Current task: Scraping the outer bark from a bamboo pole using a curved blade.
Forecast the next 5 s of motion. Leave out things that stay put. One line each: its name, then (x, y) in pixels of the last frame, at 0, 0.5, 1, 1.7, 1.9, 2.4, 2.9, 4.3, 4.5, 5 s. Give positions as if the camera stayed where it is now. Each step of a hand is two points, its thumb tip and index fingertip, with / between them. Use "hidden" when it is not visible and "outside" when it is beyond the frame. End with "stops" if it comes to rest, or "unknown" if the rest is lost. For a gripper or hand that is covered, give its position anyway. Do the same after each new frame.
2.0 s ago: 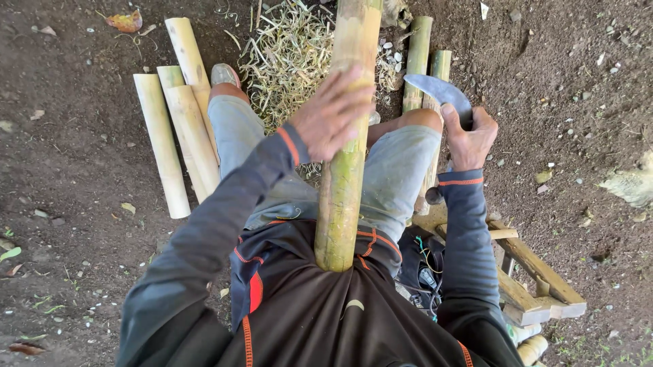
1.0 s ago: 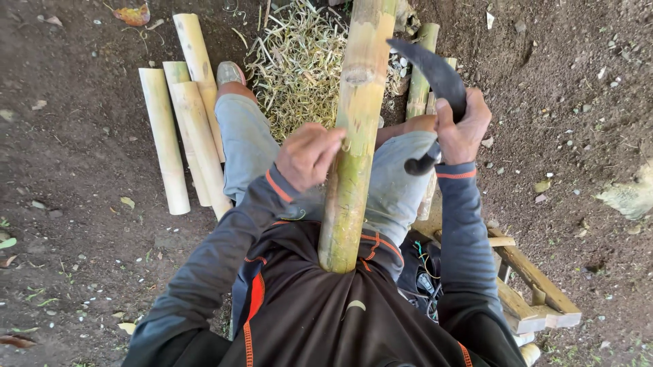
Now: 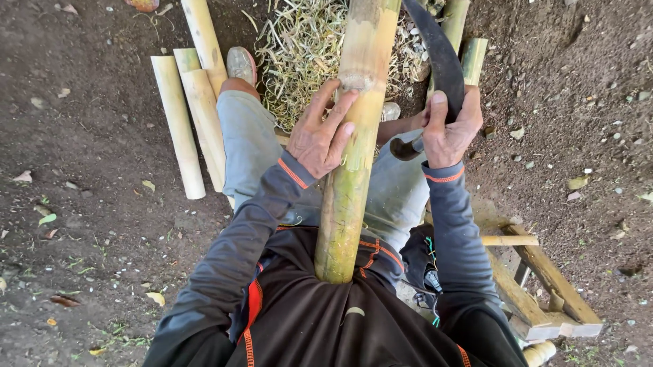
curved sickle blade with dark handle: (447, 71) (461, 72) (474, 80) (428, 70) (398, 69) (393, 68) (387, 65) (381, 83) (382, 72) (380, 70)
left hand: (349, 124)/(351, 90) (353, 113)/(332, 68) (363, 105)/(358, 78) (357, 101)/(334, 57) (365, 42)/(358, 18) (347, 24)/(333, 47) (329, 34)/(318, 67) (328, 29)/(314, 57) (335, 31)/(321, 51) (332, 41)/(316, 61)
right hand: (439, 91)/(444, 95) (458, 87)/(453, 98) (461, 96)/(460, 103) (433, 79)/(434, 81) (401, 71)/(413, 64) (411, 100)/(425, 81) (404, 95)/(416, 82) (401, 113)/(412, 102) (398, 106)/(407, 99) (397, 101)/(407, 92)

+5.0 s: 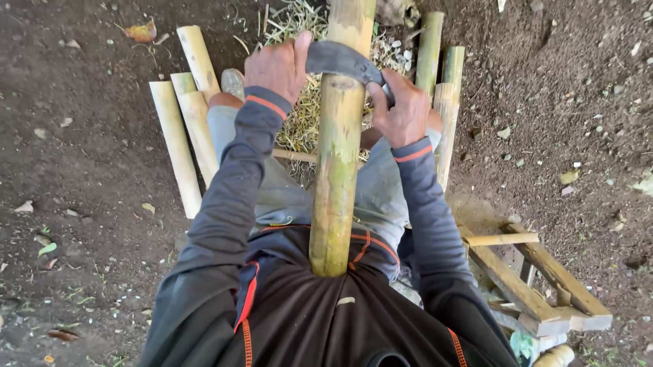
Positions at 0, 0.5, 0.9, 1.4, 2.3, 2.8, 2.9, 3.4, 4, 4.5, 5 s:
curved sickle blade with dark handle: (354, 63) (355, 80) (354, 101) (353, 61) (354, 70) (358, 119) (357, 101) (366, 37) (356, 86) (359, 67) (362, 60)
left hand: (307, 40)/(296, 62) (305, 55)/(295, 78) (306, 82)/(298, 102) (305, 39)/(300, 62) (305, 41)/(295, 66) (310, 108)/(304, 137) (308, 87)/(304, 111) (319, 3)/(301, 31) (318, 50)/(312, 61) (336, 40)/(333, 15) (332, 44)/(313, 21)
right hand: (372, 90)/(381, 81) (372, 99)/(381, 88) (374, 118)/(383, 105) (376, 78)/(384, 69) (373, 89)/(384, 84) (381, 127)/(390, 116) (380, 117)/(388, 106) (386, 61)/(394, 55) (382, 80)/(381, 98) (384, 63)/(388, 74) (391, 55)/(392, 68)

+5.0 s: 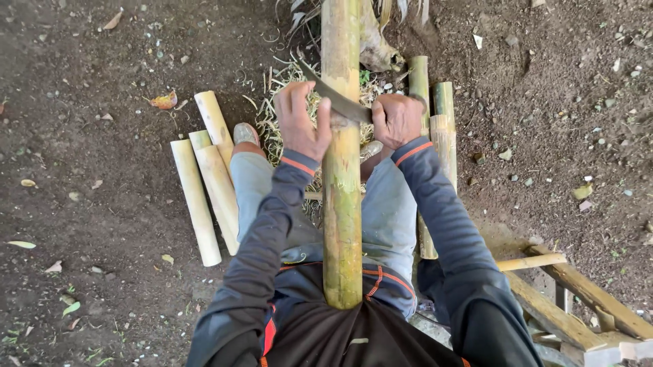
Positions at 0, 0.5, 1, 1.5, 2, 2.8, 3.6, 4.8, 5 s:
curved sickle blade with dark handle: (353, 110) (357, 119) (351, 114) (350, 107) (350, 104) (353, 44) (348, 106) (353, 63) (351, 94)
left hand: (324, 100)/(306, 84) (326, 89)/(317, 99) (302, 77)/(301, 97) (295, 72)/(297, 89) (289, 65)/(297, 87) (293, 3)/(303, 23) (286, 72)/(293, 89) (292, 28)/(299, 46) (291, 59)/(298, 78)
right hand: (379, 102)/(383, 114) (380, 103)/(385, 108) (378, 103)/(385, 104) (405, 63)/(410, 67) (408, 63)/(403, 64) (407, 11)/(401, 22) (405, 59)/(407, 56) (408, 24)/(404, 26) (405, 57)/(403, 56)

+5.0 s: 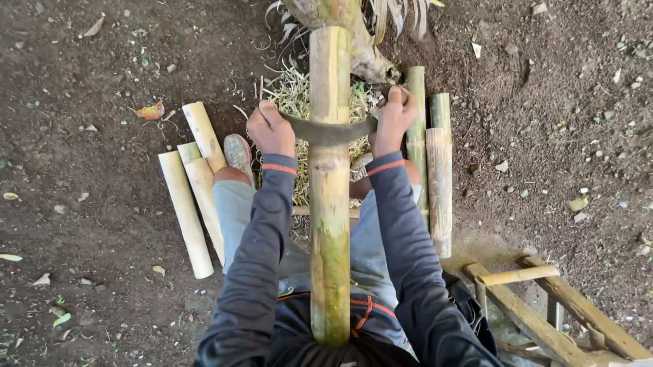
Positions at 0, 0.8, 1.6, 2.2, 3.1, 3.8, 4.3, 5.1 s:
curved sickle blade with dark handle: (335, 134) (336, 119) (343, 51) (336, 132) (348, 62) (334, 124) (334, 115) (342, 53)
left hand: (265, 102)/(274, 119) (264, 91)/(280, 109) (273, 27)/(279, 41) (265, 107)/(282, 127) (269, 39)/(281, 54) (261, 103)/(278, 116) (263, 90)/(280, 106) (264, 34)/(272, 48)
right hand: (395, 90)/(393, 87) (402, 70)/(401, 68) (405, 12)/(408, 17) (402, 78)/(408, 71) (413, 1)/(411, 22) (399, 67)/(404, 61) (403, 56)/(410, 52) (403, 2)/(406, 11)

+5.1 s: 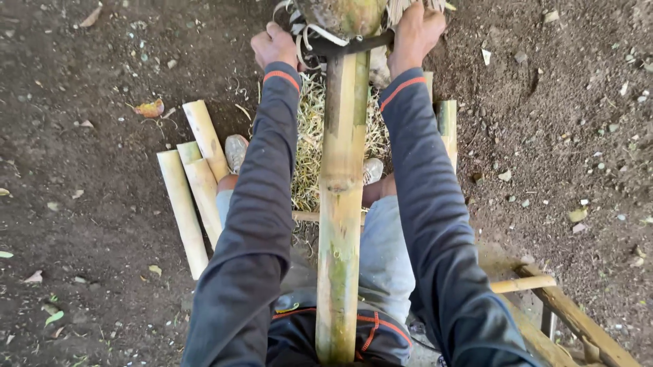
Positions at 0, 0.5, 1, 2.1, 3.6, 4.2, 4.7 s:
curved sickle blade with dark handle: (351, 46) (342, 95) (333, 139) (342, 54) (326, 141) (337, 131) (346, 111)
long, partly peeled green bamboo pole: (341, 201) (341, 201) (341, 201) (341, 201) (335, 218) (338, 207) (338, 207)
left hand: (267, 21)/(275, 37) (257, 57)/(270, 81) (253, 102)/(265, 126) (262, 8)/(271, 26) (332, 247)/(332, 211) (264, 102)/(278, 110) (268, 89)/(285, 96)
right hand: outside/(423, 3) (417, 37)/(419, 33) (392, 88)/(387, 86) (403, 21)/(401, 21) (398, 103)/(401, 96) (411, 82)/(422, 76) (420, 56)/(430, 51)

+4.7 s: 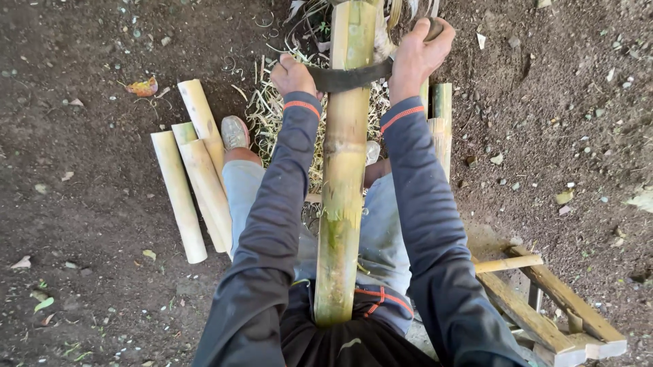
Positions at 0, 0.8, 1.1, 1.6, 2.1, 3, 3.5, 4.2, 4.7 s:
curved sickle blade with dark handle: (355, 77) (360, 44) (352, 96) (357, 61) (364, 27) (357, 92) (365, 50) (362, 52) (356, 101)
left hand: (282, 54)/(297, 64) (287, 16)/(293, 25) (283, 63)/(296, 71) (284, 31)/(299, 43) outside/(300, 12) (284, 58)/(295, 73) (293, 12)/(304, 28) (287, 14)/(296, 30) (286, 63)/(296, 80)
right hand: (427, 21)/(436, 19) outside (419, 45)/(426, 40) (427, 7)/(433, 8) outside (424, 43)/(428, 43) (435, 5)/(436, 9) (429, 9)/(433, 13) (423, 59)/(424, 58)

